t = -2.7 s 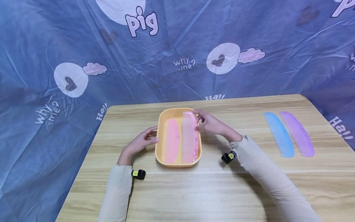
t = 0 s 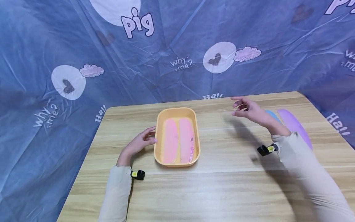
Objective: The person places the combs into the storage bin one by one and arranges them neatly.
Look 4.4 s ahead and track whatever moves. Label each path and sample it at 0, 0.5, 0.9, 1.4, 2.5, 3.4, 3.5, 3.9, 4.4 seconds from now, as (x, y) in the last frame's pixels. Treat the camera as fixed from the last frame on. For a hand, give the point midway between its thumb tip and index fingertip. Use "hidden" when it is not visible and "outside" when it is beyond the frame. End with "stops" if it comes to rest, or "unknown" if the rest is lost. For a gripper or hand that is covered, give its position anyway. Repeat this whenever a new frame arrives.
right hand: (236, 105) (255, 103) (275, 101) (293, 100) (301, 112) (298, 117) (298, 118) (300, 119) (300, 121)

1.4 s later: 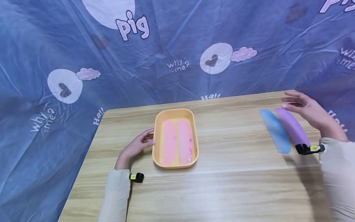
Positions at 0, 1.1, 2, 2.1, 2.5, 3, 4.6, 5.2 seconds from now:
purple comb: (294, 129) (294, 129) (294, 129) (294, 129) (294, 129) (289, 134) hidden (280, 132)
right hand: (290, 99) (298, 110) (296, 116) (296, 117) (297, 118) (297, 120) unknown

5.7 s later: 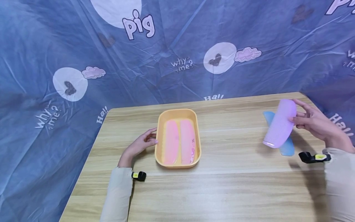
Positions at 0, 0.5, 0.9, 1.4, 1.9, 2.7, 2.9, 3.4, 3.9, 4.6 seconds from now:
purple comb: (281, 123) (266, 120) (254, 117) (237, 113) (220, 117) (190, 124) (186, 127) (177, 130) (172, 132) (169, 136)
right hand: (298, 108) (283, 105) (271, 101) (252, 97) (232, 99) (198, 105) (191, 108) (183, 111) (177, 113) (175, 120)

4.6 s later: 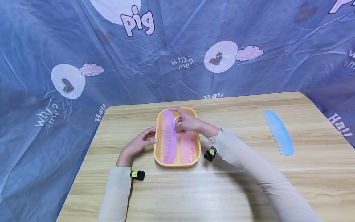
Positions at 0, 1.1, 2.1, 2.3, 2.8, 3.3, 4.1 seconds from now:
right hand: (175, 120) (177, 122) (178, 119) (179, 119) (187, 114) (199, 111) (228, 106)

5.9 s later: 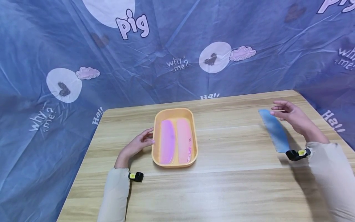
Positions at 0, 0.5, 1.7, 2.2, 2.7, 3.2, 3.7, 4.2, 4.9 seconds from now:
blue comb: (275, 130) (275, 130) (280, 126) (280, 125) (281, 125) (284, 127) (282, 120) (276, 111) (271, 109)
right hand: (278, 108) (282, 113) (281, 121) (280, 122) (281, 123) (286, 123) (287, 119) (286, 114) (282, 112)

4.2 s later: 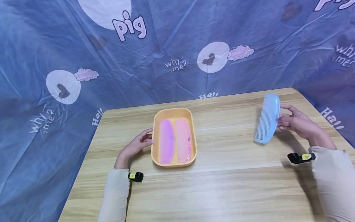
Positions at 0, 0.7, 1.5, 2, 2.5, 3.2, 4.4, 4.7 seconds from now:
blue comb: (268, 119) (263, 118) (261, 120) (257, 120) (254, 120) (251, 120) (242, 116) (238, 114)
right hand: (285, 114) (280, 112) (278, 112) (274, 111) (272, 109) (269, 108) (259, 104) (254, 102)

